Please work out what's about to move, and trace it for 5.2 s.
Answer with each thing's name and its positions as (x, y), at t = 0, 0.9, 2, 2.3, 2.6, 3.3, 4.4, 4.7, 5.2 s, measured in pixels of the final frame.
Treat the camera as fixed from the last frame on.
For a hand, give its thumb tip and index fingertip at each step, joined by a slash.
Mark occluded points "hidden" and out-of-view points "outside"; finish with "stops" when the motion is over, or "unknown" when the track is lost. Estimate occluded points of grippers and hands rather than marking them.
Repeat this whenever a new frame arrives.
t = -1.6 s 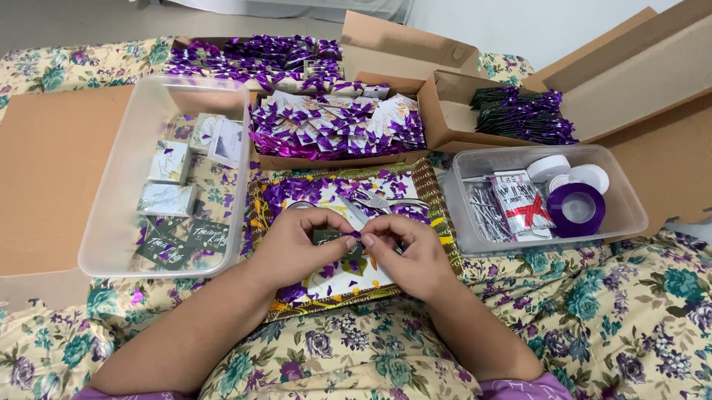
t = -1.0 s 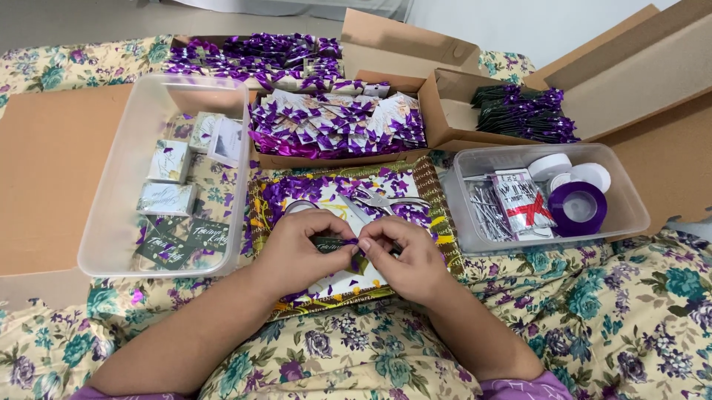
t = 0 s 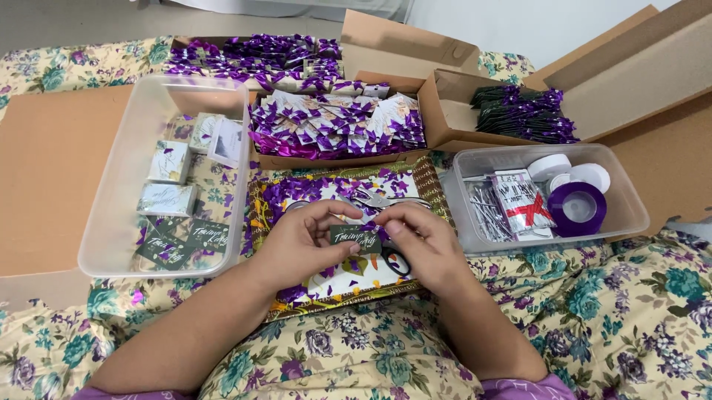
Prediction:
dark green gift tag with purple bow: (355, 238) (361, 232) (513, 84) (524, 119) (513, 126) hidden hidden hidden hidden
small purple ribbon roll: (298, 208) (298, 208) (298, 208) (298, 208) (298, 208) (306, 226) (299, 210) (309, 202) hidden
piece of purple ribbon: hidden hidden hidden hidden hidden hidden hidden (344, 252) (349, 221)
left hand: (353, 253)/(359, 216) (352, 246)/(357, 233) (358, 242)/(362, 236) (357, 240)/(362, 238) (357, 239)/(361, 239) (312, 229)/(320, 216) (332, 235)/(333, 192) (336, 231)/(334, 180) (321, 220)/(344, 181)
right hand: (396, 221)/(379, 220) (395, 214)/(377, 206) (544, 87)/(544, 82) (548, 115)/(543, 114) (542, 136)/(534, 135) (550, 121)/(537, 115) (339, 259)/(336, 254) (362, 294)/(356, 299) (372, 234)/(381, 224)

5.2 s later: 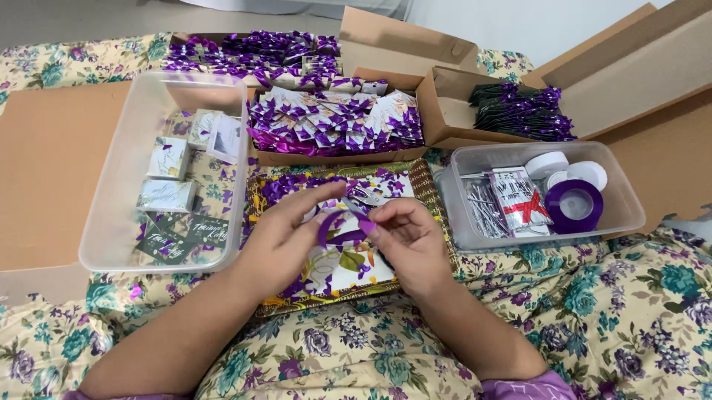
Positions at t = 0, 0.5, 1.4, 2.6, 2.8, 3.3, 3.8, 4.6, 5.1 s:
black-handled scissors: (358, 210) (358, 210) (358, 210) (358, 210) (358, 210) (358, 210) (358, 210) (386, 229) (399, 247)
piece of purple ribbon: (346, 217) (358, 215) (349, 231) (341, 230) (341, 230) (346, 224) (347, 223) (336, 218) (343, 223)
left hand: (318, 215)/(341, 177) (340, 225)/(352, 193) (345, 223)/(349, 209) (335, 218)/(335, 198) (334, 214)/(335, 199) (334, 215)/(335, 188) (334, 221)/(346, 205) (340, 233)/(341, 199) (346, 238)/(352, 211)
right hand: (369, 230)/(378, 220) (377, 224)/(387, 211) (353, 235)/(358, 209) (343, 242)/(344, 234) (346, 240)/(345, 235) (349, 240)/(344, 237) (380, 220)/(369, 213) (407, 258)/(398, 231) (428, 285)/(402, 244)

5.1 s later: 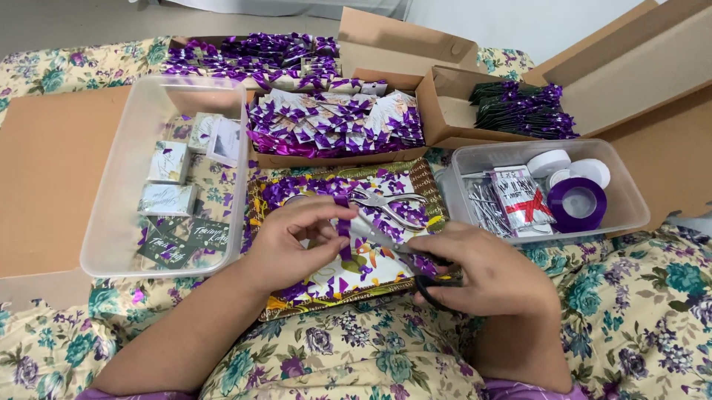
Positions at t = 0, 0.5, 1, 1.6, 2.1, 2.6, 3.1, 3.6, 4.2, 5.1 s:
black-handled scissors: (400, 251) (388, 272) (389, 247) (417, 203) (410, 205) (401, 205) (405, 206) (375, 232) stops
piece of purple ribbon: (344, 226) (355, 241) (339, 221) (363, 207) (354, 228) (360, 239) (357, 232) (338, 226) (336, 227) (334, 221)
left hand: (347, 241)/(353, 213) (346, 267)/(362, 245) (341, 235)/(350, 201) (340, 259)/(375, 212) (340, 225)/(346, 207) (354, 240)/(363, 233) (350, 234)/(359, 223) (340, 229)/(347, 222) (344, 231)/(342, 229) (336, 228)/(339, 222)
right hand: (431, 288)/(404, 246) (411, 307)/(378, 261) (398, 297)/(384, 253) (370, 228)/(394, 214) (366, 236)/(383, 218) (366, 238)/(378, 218) (365, 236)/(381, 217) (362, 272)/(378, 223) (369, 273)/(379, 233) (388, 253)/(384, 231)

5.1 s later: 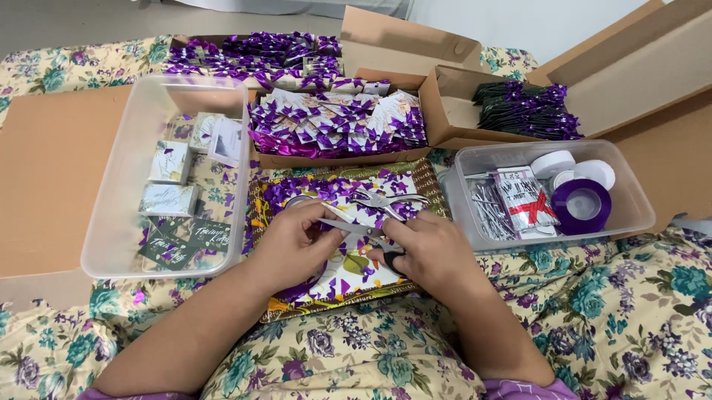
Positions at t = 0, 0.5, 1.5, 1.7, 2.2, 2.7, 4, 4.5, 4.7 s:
black-handled scissors: (375, 237) (382, 243) (392, 247) stops
piece of purple ribbon: (337, 221) (350, 218) (367, 235) (371, 235) (363, 238) (358, 230) stops
left hand: (339, 228)/(342, 222) (338, 222)/(345, 196) (353, 241)/(354, 238) (355, 245)/(358, 244) (351, 246)/(352, 237) (356, 246)/(351, 228) (350, 241)/(348, 213) (348, 238)/(347, 220) (349, 241)/(349, 222)
right hand: (391, 254)/(387, 232) (390, 269)/(391, 247) (389, 228)/(372, 221) (400, 221)/(382, 217) (371, 254)/(368, 241) (362, 239)/(368, 228) (364, 238)/(362, 217) (471, 183)/(459, 170) (495, 196)/(488, 188)

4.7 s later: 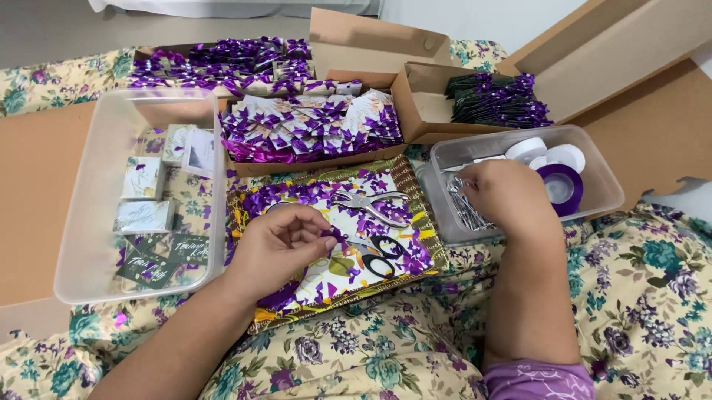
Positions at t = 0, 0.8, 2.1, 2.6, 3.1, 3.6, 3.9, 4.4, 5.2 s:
silver twist tie: hidden hidden (325, 214) (337, 243) (338, 249) (333, 252) (336, 247) stops
right hand: (469, 188)/(462, 181) (463, 201)/(468, 201) (338, 245)/(331, 221) (339, 242)/(334, 221) (338, 245)/(333, 219) (336, 244)/(333, 221) (344, 240)/(338, 214) (342, 247)/(338, 230) (341, 239)/(341, 217)

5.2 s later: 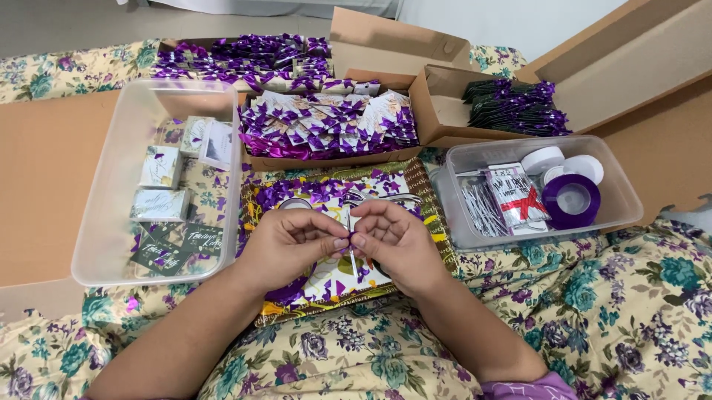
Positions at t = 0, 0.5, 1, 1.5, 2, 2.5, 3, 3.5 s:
piece of purple ribbon: (350, 237) (345, 237) (340, 235) (338, 224) (335, 223) (337, 223) (330, 221) (342, 224)
silver twist tie: (352, 244) (349, 256) (346, 257) (338, 244) (336, 246) (338, 242) (330, 242) (341, 232)
left hand: (341, 242)/(345, 229) (339, 241)/(339, 227) (340, 250)/(341, 226) (335, 231)/(332, 209) (335, 228)/(332, 201) (333, 227)/(328, 197) (329, 225)/(320, 192) (335, 230)/(332, 192)
right hand: (355, 237)/(355, 214) (354, 236)/(347, 239) (355, 232)/(344, 234) (343, 258)/(342, 255) (339, 264)/(337, 263) (336, 251)/(334, 262) (329, 255)/(328, 266) (349, 240)/(352, 214)

